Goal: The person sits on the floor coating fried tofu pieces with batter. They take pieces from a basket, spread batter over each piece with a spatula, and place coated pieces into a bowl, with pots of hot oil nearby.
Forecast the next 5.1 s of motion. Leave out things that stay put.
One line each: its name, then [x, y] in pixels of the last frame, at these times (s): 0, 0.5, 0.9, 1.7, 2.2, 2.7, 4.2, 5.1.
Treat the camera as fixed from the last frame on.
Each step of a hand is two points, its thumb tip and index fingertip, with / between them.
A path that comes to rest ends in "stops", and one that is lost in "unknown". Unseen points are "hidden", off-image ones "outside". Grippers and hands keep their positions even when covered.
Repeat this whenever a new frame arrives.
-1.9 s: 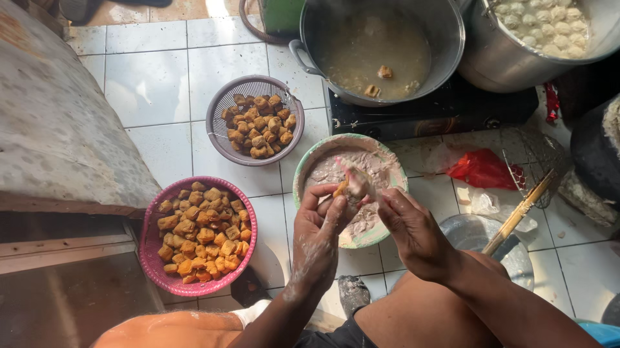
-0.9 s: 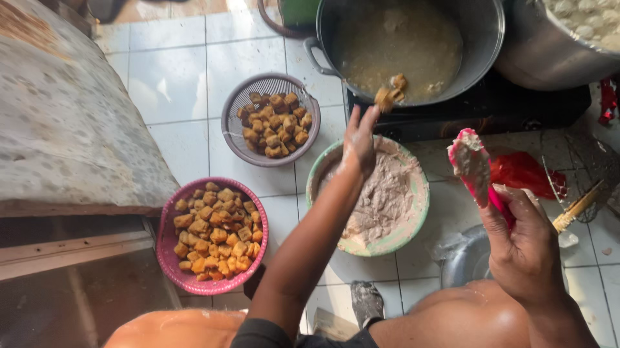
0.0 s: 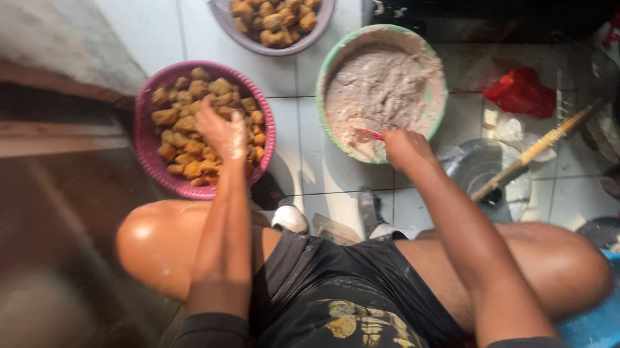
pink spatula: [372, 135] [363, 124] [432, 86] [511, 87] [486, 87] [482, 99] [505, 105] [551, 89]
fried tofu piece: hidden hidden hidden hidden [429, 120] [447, 132] [450, 106] [381, 85]
left hand: [235, 112]/[205, 95] [237, 114]/[221, 109] [251, 115]/[239, 105] [197, 125]/[189, 118] [417, 123]/[421, 113] [444, 135]/[444, 125] [444, 138]/[437, 82] [378, 78]/[379, 80]
right hand: [391, 142]/[389, 141] [370, 135]/[364, 137] [441, 103]/[432, 106] [512, 119]/[501, 121] [445, 141]/[446, 125] [448, 150]/[449, 136] [524, 126]/[526, 100] [557, 116]/[512, 117]

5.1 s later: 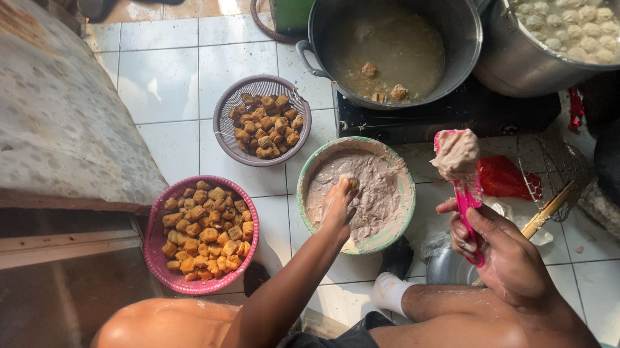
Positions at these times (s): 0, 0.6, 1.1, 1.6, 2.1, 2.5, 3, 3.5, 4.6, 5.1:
pink spatula: [465, 189] [487, 190] [459, 188] [417, 204] [421, 203] [419, 196] [418, 194] [414, 206] [441, 202] [486, 182]
fried tofu piece: hidden hidden hidden [367, 234] [389, 237] [390, 232] [391, 239] [368, 205] [323, 182] [376, 103]
left hand: [346, 179]/[350, 179] [240, 185]/[231, 175] [226, 217]/[215, 213] [354, 239]/[375, 232] [379, 242]/[388, 222] [387, 242]/[387, 222] [378, 243]/[391, 236] [354, 209]/[354, 212] [332, 201]/[312, 173] [387, 114]/[352, 102]
right hand: [476, 211]/[443, 212] [502, 215]/[464, 221] [475, 212]/[452, 220] [398, 249]/[401, 247] [398, 253]/[399, 242] [397, 243]/[400, 233] [403, 239]/[400, 232] [426, 232]/[401, 225] [453, 216]/[452, 200] [483, 211]/[467, 202]

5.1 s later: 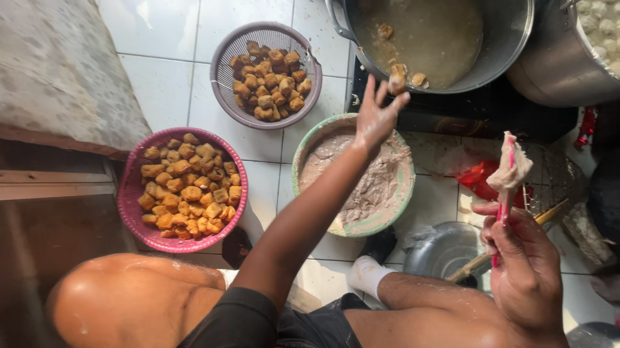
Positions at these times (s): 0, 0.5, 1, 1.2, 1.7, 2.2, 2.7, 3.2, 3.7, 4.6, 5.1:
pink spatula: [507, 193] [493, 198] [473, 196] [440, 199] [408, 201] [416, 195] [410, 193] [394, 213] [406, 215] [404, 206] [457, 197]
fried tofu piece: hidden hidden hidden [276, 167] [377, 229] [381, 227] [369, 228] [364, 219] [357, 215] [329, 198] [384, 78]
left hand: [407, 95]/[370, 75] [211, 187]/[196, 175] [195, 184]/[192, 183] [273, 175]/[270, 167] [368, 236]/[367, 228] [366, 229]/[358, 218] [368, 222]/[374, 218] [355, 234]/[364, 183] [367, 239]/[355, 171] [334, 212]/[315, 165] [377, 96]/[345, 79]
right hand: [496, 224]/[480, 210] [509, 221]/[478, 222] [469, 226]/[453, 226] [433, 229]/[424, 235] [375, 250]/[388, 231] [386, 242]/[397, 224] [393, 235]/[393, 221] [406, 232]/[403, 211] [418, 229]/[428, 214] [419, 228]/[414, 212] [455, 228]/[437, 218]

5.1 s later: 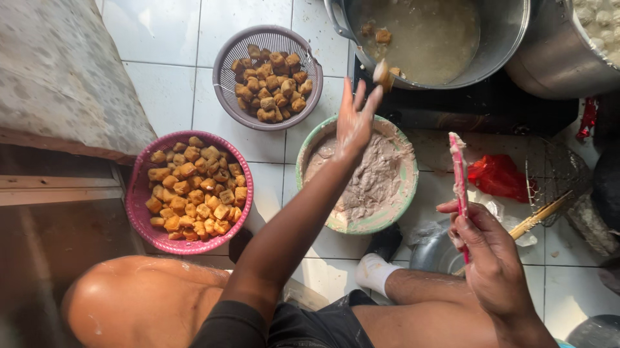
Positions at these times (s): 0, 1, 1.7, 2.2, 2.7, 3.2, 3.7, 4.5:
pink spatula: [460, 189] [349, 224] [422, 192] [408, 191] [404, 191] [385, 198] [411, 208] [443, 170]
fried tofu piece: hidden hidden [279, 180] [385, 218] [386, 221] [361, 199] [344, 197] [340, 174]
left hand: [377, 94]/[345, 78] [204, 175]/[182, 163] [275, 188]/[276, 178] [377, 220]/[378, 207] [370, 222]/[381, 216] [364, 219]/[361, 182] [355, 212]/[348, 180] [348, 182]/[344, 165]
right hand: [460, 220]/[442, 210] [365, 236]/[364, 233] [424, 217]/[419, 216] [388, 228]/[390, 215] [399, 225]/[391, 226] [404, 228]/[391, 217] [428, 219]/[432, 202] [450, 208]/[432, 199]

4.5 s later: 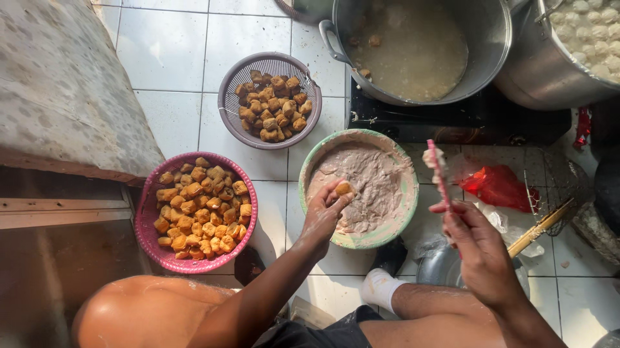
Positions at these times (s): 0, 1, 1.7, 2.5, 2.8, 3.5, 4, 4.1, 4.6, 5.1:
pink spatula: [440, 182] [370, 218] [422, 213] [439, 204] [433, 206] [439, 214] [433, 216] [419, 218] [479, 188] [477, 195]
fried tofu piece: hidden hidden hidden [410, 238] [396, 233] [389, 209] [368, 204] [369, 205] [353, 128] hidden
left hand: [349, 197]/[345, 180] [211, 210]/[197, 200] [201, 194]/[191, 189] [399, 238]/[401, 226] [392, 235]/[395, 227] [386, 237]/[380, 188] [379, 225]/[364, 192] [378, 225]/[363, 190] [360, 127]/[361, 124] [247, 173]/[236, 158]
right hand: [450, 218]/[432, 210] [389, 224]/[389, 222] [436, 235]/[427, 236] [428, 236]/[426, 232] [422, 238]/[420, 234] [455, 229]/[458, 211] [448, 237]/[444, 216] [437, 240]/[430, 221] [478, 218]/[463, 201] [495, 219]/[459, 220]

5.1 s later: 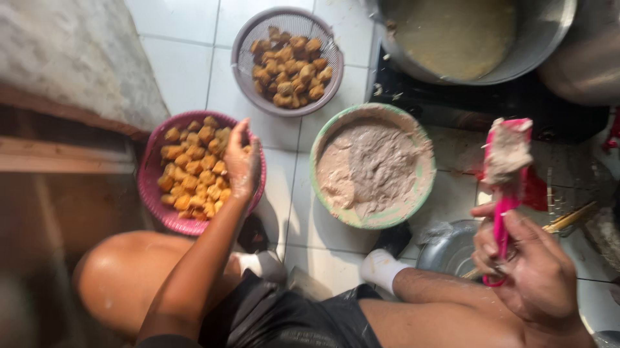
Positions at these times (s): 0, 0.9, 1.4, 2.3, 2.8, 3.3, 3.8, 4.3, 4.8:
pink spatula: [506, 189] [436, 188] [451, 191] [458, 196] [479, 200] [527, 197] [532, 194] [383, 213] [370, 214]
fried tofu piece: hidden [349, 167] [416, 225] [412, 183] [425, 206] [353, 151] [400, 21] hidden hidden
left hand: [257, 138]/[247, 121] [350, 167]/[343, 156] [409, 225]/[413, 226] [427, 176]/[414, 181] [430, 234]/[429, 157] [355, 166]/[356, 148] [369, 64]/[368, 62] [214, 159]/[205, 144] [239, 181]/[238, 179]
right hand: [521, 216]/[480, 212] [415, 230]/[419, 219] [437, 229]/[429, 225] [453, 227]/[428, 215] [480, 217]/[491, 198] [520, 209]/[532, 204] [519, 222]/[528, 212] [415, 227]/[409, 219] [381, 224]/[378, 218]

